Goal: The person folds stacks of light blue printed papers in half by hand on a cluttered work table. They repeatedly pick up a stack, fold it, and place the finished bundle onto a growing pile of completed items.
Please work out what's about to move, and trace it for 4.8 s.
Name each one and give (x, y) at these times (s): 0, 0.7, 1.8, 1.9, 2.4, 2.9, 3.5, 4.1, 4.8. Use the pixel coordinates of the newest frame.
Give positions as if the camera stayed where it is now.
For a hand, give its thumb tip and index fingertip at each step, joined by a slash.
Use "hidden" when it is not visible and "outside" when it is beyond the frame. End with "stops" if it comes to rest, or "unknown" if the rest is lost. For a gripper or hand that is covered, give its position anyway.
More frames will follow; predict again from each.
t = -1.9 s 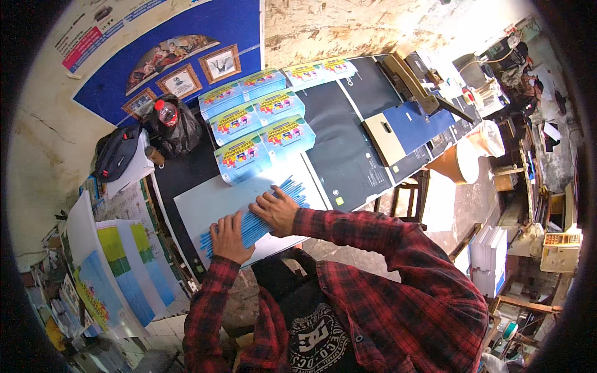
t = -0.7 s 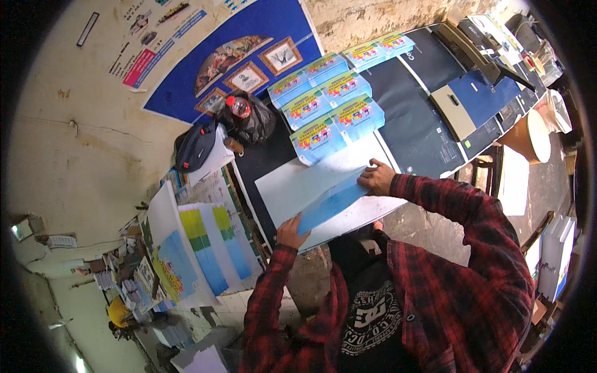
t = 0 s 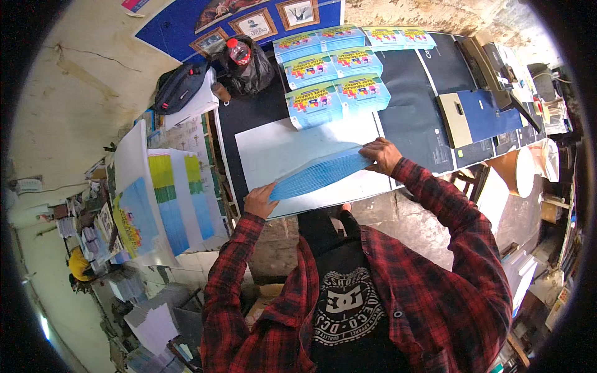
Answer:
stack of light blue folded booklets: (320, 173) (321, 173) (318, 177) (323, 183) stops
left hand: (277, 201)/(275, 181) (292, 200)/(269, 177) (281, 193)/(273, 183) (284, 191)/(275, 182) (325, 147)/(315, 141) (325, 156)/(314, 141) (292, 162)/(287, 147) (290, 159)/(284, 146) (317, 195)/(306, 160)
right hand: (365, 169)/(361, 150) (362, 175)/(369, 138) (359, 166)/(362, 155) (360, 169)/(371, 168) (361, 170)/(373, 169) (332, 156)/(332, 139) (332, 157)/(334, 137) (342, 164)/(343, 139) (334, 181)/(336, 157)

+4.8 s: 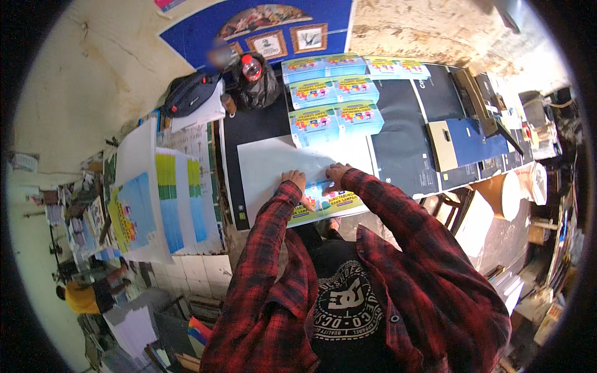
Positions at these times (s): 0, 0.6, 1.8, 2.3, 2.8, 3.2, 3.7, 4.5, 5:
stack of light blue folded booklets: (319, 199) (308, 187) (311, 189) (314, 188) (314, 188) (314, 187) (317, 189) (309, 211) (313, 206)
left hand: (309, 210)/(301, 177) (305, 203)/(291, 182) (283, 208)/(263, 186) (282, 208)/(263, 186) (280, 207)/(264, 181) (273, 207)/(267, 194) (301, 210)/(292, 174) (303, 218)/(307, 200) (306, 211)/(310, 197)
right hand: (326, 198)/(329, 176) (329, 197)/(327, 168) (348, 196)/(359, 165) (353, 195)/(360, 166) (352, 189)/(357, 165) (351, 189)/(356, 168) (348, 198)/(360, 161) (334, 116)/(336, 129) (340, 109)/(342, 118)

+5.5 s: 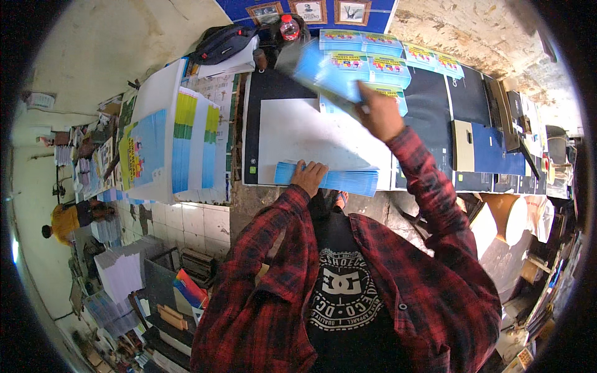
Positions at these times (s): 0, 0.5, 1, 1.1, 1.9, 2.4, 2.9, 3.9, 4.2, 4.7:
stack of light blue folded booklets: (328, 177) (324, 173) (331, 162) (330, 161) (331, 160) (326, 167) stops
small bundle of light blue booklets: (340, 84) (326, 157) hidden hidden hidden hidden hidden (327, 132) stops
left hand: (316, 178)/(324, 169) (323, 176)/(316, 148) (317, 172)/(318, 143) (318, 171)/(319, 141) (293, 169)/(288, 136) (308, 179)/(323, 143) stops
right hand: (356, 101)/(356, 83) (322, 160)/(324, 140) (358, 180)/(357, 150) (360, 179)/(358, 148) (363, 175)/(382, 146) (354, 195)/(374, 169) (346, 165)/(356, 156) (347, 154)/(343, 146) (348, 151)/(342, 143) (347, 161)/(341, 150)

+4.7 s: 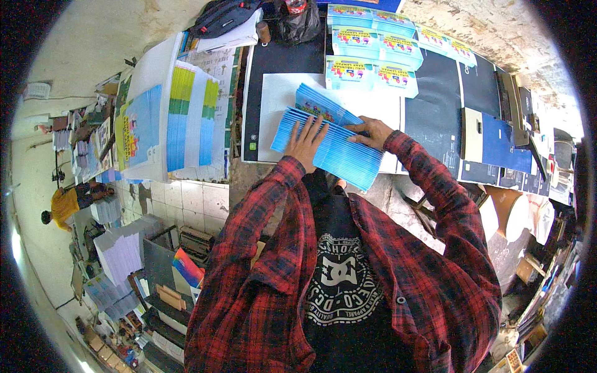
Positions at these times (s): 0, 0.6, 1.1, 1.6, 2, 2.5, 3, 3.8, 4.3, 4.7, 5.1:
small bundle of light blue booklets: (332, 109) (331, 110) (331, 111) (333, 116) (390, 121) (437, 133) stops
left hand: (312, 161)/(327, 123) (308, 156)/(323, 127) (308, 158)/(323, 127) (309, 155)/(317, 135) (308, 155)/(316, 136) (313, 140)/(324, 122) (313, 143)/(324, 124) stops
right hand: (352, 140)/(345, 128) (355, 132)/(353, 123) (354, 133)/(351, 123) (349, 129)/(349, 116) (401, 133)/(406, 126) (442, 137)/(452, 138) (344, 141)/(345, 128) (348, 131)/(336, 118) (345, 134)/(338, 117) (341, 135)/(330, 122) (339, 139)/(334, 127)

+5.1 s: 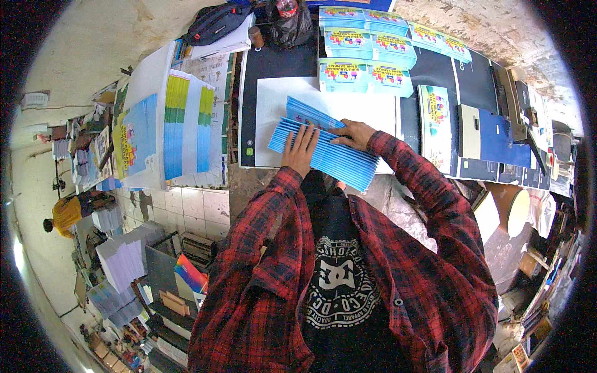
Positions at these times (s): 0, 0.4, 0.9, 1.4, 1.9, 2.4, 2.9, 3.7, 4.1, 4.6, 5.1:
small bundle of light blue booklets: (323, 120) (322, 122) (322, 125) (372, 92) (450, 127) (434, 129) (441, 128) stops
left hand: (308, 149)/(317, 131) (305, 151)/(316, 133) (306, 155)/(315, 134) (304, 154)/(308, 145) (299, 153)/(307, 145) (302, 158)/(308, 150) (315, 150)/(325, 143) (311, 154)/(330, 140) (312, 154)/(329, 139) (310, 156)/(328, 137) (313, 155)/(328, 134)
right hand: (334, 142)/(330, 130) (337, 137)/(333, 128) (335, 139)/(331, 120) (373, 106)/(378, 96) (445, 139)/(439, 131) (434, 132)/(423, 121) (334, 170)/(345, 160) (343, 156)/(350, 146) (346, 155)/(339, 138) (344, 157)/(338, 143) (339, 166)/(339, 151)

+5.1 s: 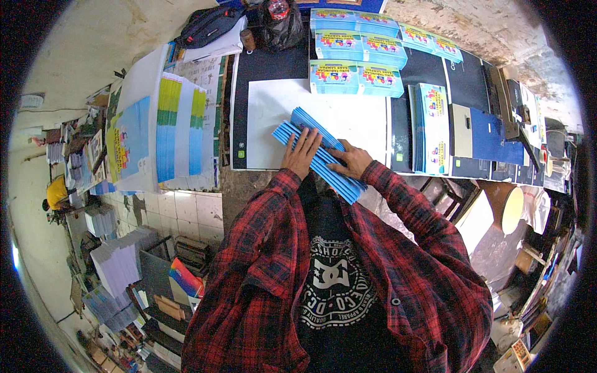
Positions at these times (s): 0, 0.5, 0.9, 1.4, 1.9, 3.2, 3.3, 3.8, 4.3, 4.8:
stack of light blue folded booklets: (317, 164) (318, 165) (317, 164) (318, 160) (315, 158) (356, 88) (351, 89) hidden hidden hidden
small bundle of light blue booklets: (326, 138) (326, 139) (326, 139) (339, 129) (426, 121) (439, 129) stops
pile of light blue printed booklets: (357, 78) (357, 78) (357, 78) (357, 78) (357, 78) (357, 78) (357, 78) (364, 76) (325, 97) (313, 136)
left hand: (304, 156)/(319, 135) (308, 153)/(321, 134) (308, 152)/(321, 133) (302, 160)/(314, 140) (294, 160)/(295, 154) (293, 103)/(279, 83) (294, 134)/(287, 118) (265, 192)/(255, 179) (232, 101)/(235, 90) (267, 129)/(260, 117)
right hand: (331, 166)/(331, 152) (328, 168)/(336, 150) (329, 167)/(335, 148) (350, 147)/(352, 137) (432, 130)/(438, 118) (355, 91)/(363, 91) (346, 96)/(354, 106) (357, 73)/(349, 84) (333, 114)/(341, 106) (316, 154)/(319, 128)

